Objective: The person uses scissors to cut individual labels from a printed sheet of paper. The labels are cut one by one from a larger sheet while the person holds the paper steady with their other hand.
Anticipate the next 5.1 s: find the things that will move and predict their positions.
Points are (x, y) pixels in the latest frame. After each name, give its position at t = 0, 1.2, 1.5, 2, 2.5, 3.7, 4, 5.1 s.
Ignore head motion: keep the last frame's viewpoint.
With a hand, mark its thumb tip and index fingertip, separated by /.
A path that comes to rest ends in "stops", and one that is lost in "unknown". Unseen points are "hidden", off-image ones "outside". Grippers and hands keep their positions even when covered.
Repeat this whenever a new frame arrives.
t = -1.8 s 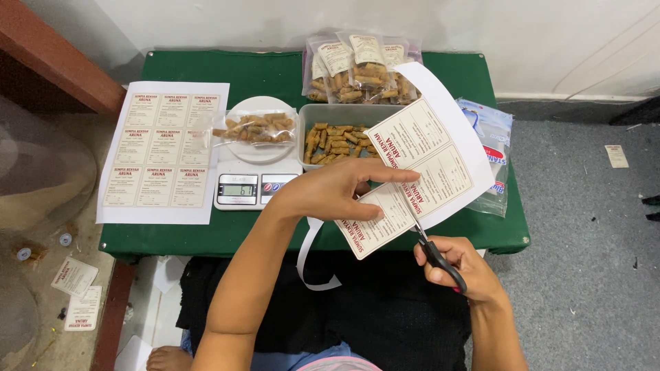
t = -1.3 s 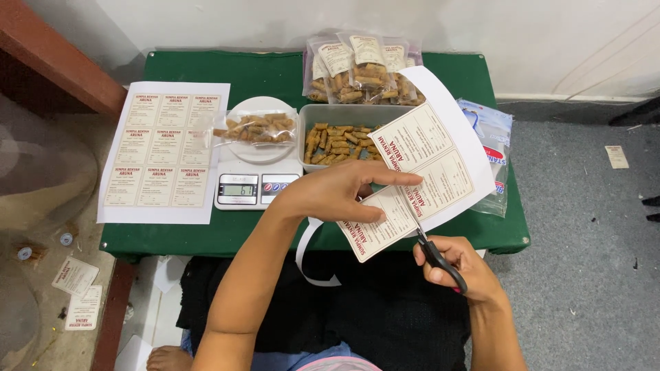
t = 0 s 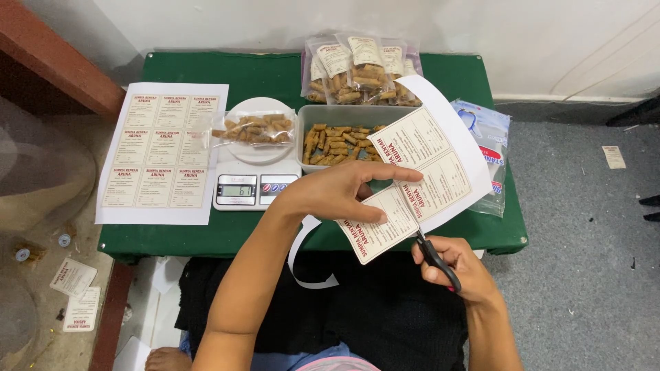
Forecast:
black-handled scissors: (427, 247) (422, 247) (420, 246) (416, 244) (417, 237) (366, 195) (367, 195) (369, 191)
partly cut label sheet: (425, 168) (416, 169) (416, 169) (415, 171) (416, 169) (395, 152) stops
left hand: (380, 219)/(419, 176) (377, 216)/(414, 170) (375, 216)/(413, 171) (374, 217)/(416, 171) (376, 212)/(415, 164) (338, 150)/(347, 147) (340, 150)/(351, 151) (344, 150)/(352, 149)
right hand: (420, 271)/(413, 261) (431, 276)/(410, 264) (435, 279)/(408, 264) (433, 274)/(398, 263) (424, 267)/(400, 253) (358, 196)/(351, 201) (357, 199)/(353, 200) (361, 193)/(354, 196)

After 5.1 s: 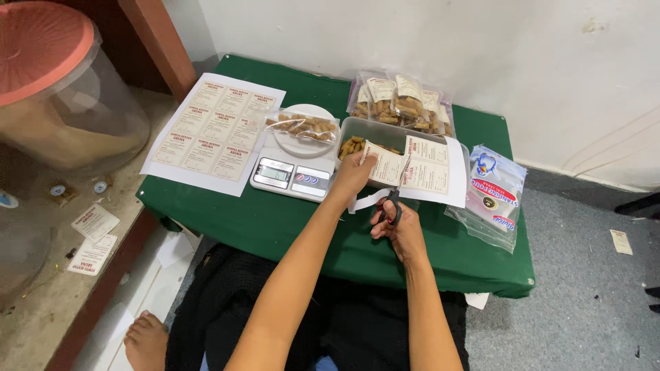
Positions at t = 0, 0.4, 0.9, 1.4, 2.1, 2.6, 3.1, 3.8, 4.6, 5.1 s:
black-handled scissors: (393, 201) (393, 198) (393, 197) (393, 198) (393, 197) (393, 197) (389, 201) (394, 203) (382, 196) (381, 189)
partly cut label sheet: (427, 167) (428, 166) (425, 163) (425, 162) (425, 165) (430, 162) (422, 159) (428, 168) (413, 149) (404, 143)
left hand: (379, 158)/(385, 160) (377, 156)/(382, 155) (374, 154)/(376, 153) (380, 155)/(377, 153) (378, 156)/(379, 156) (382, 156)/(385, 159) (371, 163)/(378, 167) (374, 170)/(380, 166) (357, 166)/(366, 152) (350, 163)/(359, 149)
right hand: (385, 200)/(377, 204) (384, 199)/(376, 203) (383, 198)/(374, 201) (385, 197)/(375, 200) (385, 196)/(376, 199) (385, 195)/(377, 202) (383, 204)/(373, 207) (385, 207)/(380, 204) (373, 205)/(368, 201) (374, 197)/(370, 192)

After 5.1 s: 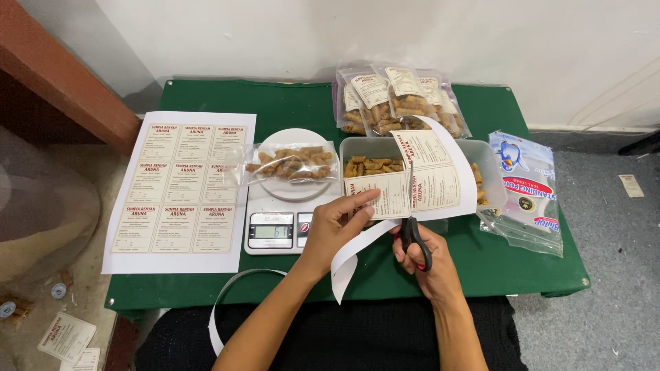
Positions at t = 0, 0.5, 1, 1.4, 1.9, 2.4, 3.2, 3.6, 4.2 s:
left hand: (369, 211)/(377, 191) (372, 211)/(377, 190) (370, 212)/(374, 189) (368, 213)/(374, 190) (368, 212)/(374, 192) (373, 232)/(383, 190) (367, 214)/(375, 190) (364, 207)/(372, 188) (360, 210)/(371, 190)
right hand: (408, 245)/(394, 229) (409, 245)/(394, 231) (404, 241)/(392, 228) (401, 241)/(391, 232) (410, 246)/(390, 246) (411, 248)/(395, 236) (402, 251)/(390, 214) (410, 247)/(383, 215) (393, 251)/(380, 239)

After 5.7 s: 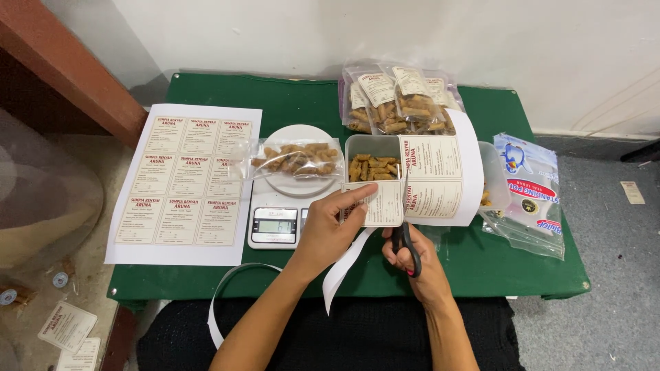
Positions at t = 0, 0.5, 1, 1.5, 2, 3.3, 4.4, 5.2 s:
right hand: (392, 250)/(385, 239) (399, 247)/(386, 241) (402, 247)/(385, 241) (397, 243)/(387, 241) (396, 244)/(388, 240) (405, 252)/(390, 239) (406, 253)/(392, 243) (404, 258)/(395, 249)

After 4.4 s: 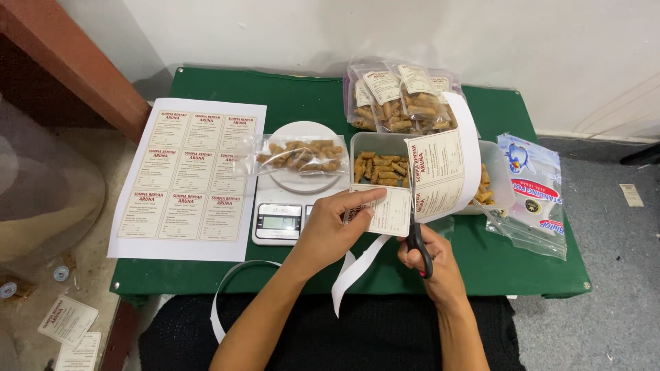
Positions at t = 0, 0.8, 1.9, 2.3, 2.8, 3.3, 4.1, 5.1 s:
black-handled scissors: (415, 233) (412, 234) (394, 230) (396, 231) (397, 231) (397, 231) (397, 233) (400, 238)
partly cut label sheet: (441, 173) (431, 174) (423, 182) (425, 182) (430, 182) (432, 185) (426, 185) (421, 187)
left hand: (368, 211)/(385, 193) (360, 211)/(383, 193) (350, 189)/(368, 182) (367, 202)/(361, 161) (370, 205)/(361, 164) (371, 207)/(364, 165) (370, 206)/(363, 165) (363, 203)/(366, 164)
right hand: (411, 251)/(397, 241) (410, 256)/(400, 247) (388, 247)/(379, 241) (390, 247)/(381, 240) (393, 248)/(380, 238) (393, 247)/(379, 238) (390, 252)/(383, 243) (400, 263)/(388, 253)

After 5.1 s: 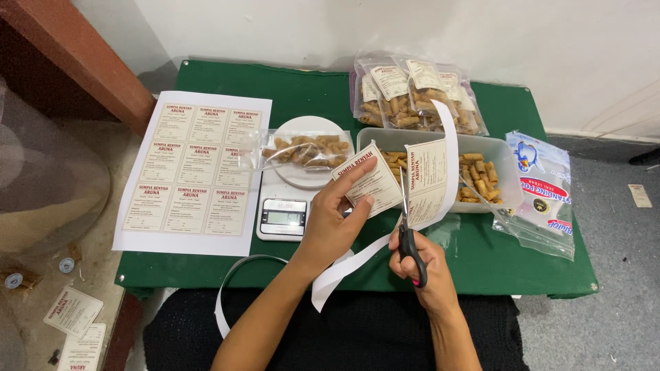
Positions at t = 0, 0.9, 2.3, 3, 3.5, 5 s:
black-handled scissors: (406, 235) (407, 238) (426, 229) (454, 231) (432, 237) (414, 241)
partly cut label sheet: (429, 184) (425, 187) (432, 205) stops
single cream printed label: (370, 180) (368, 181) (372, 190) (382, 200) (378, 212) (382, 211)
left hand: (370, 199)/(374, 160) (367, 199)/(377, 164) (364, 206)/(378, 196) (379, 205)/(378, 188) (373, 207)/(380, 189) (378, 213)/(386, 192)
right hand: (406, 260)/(393, 250) (406, 261)/(395, 254) (423, 247)/(405, 242) (442, 250)/(429, 235) (418, 253)/(410, 243) (404, 264)/(395, 253)

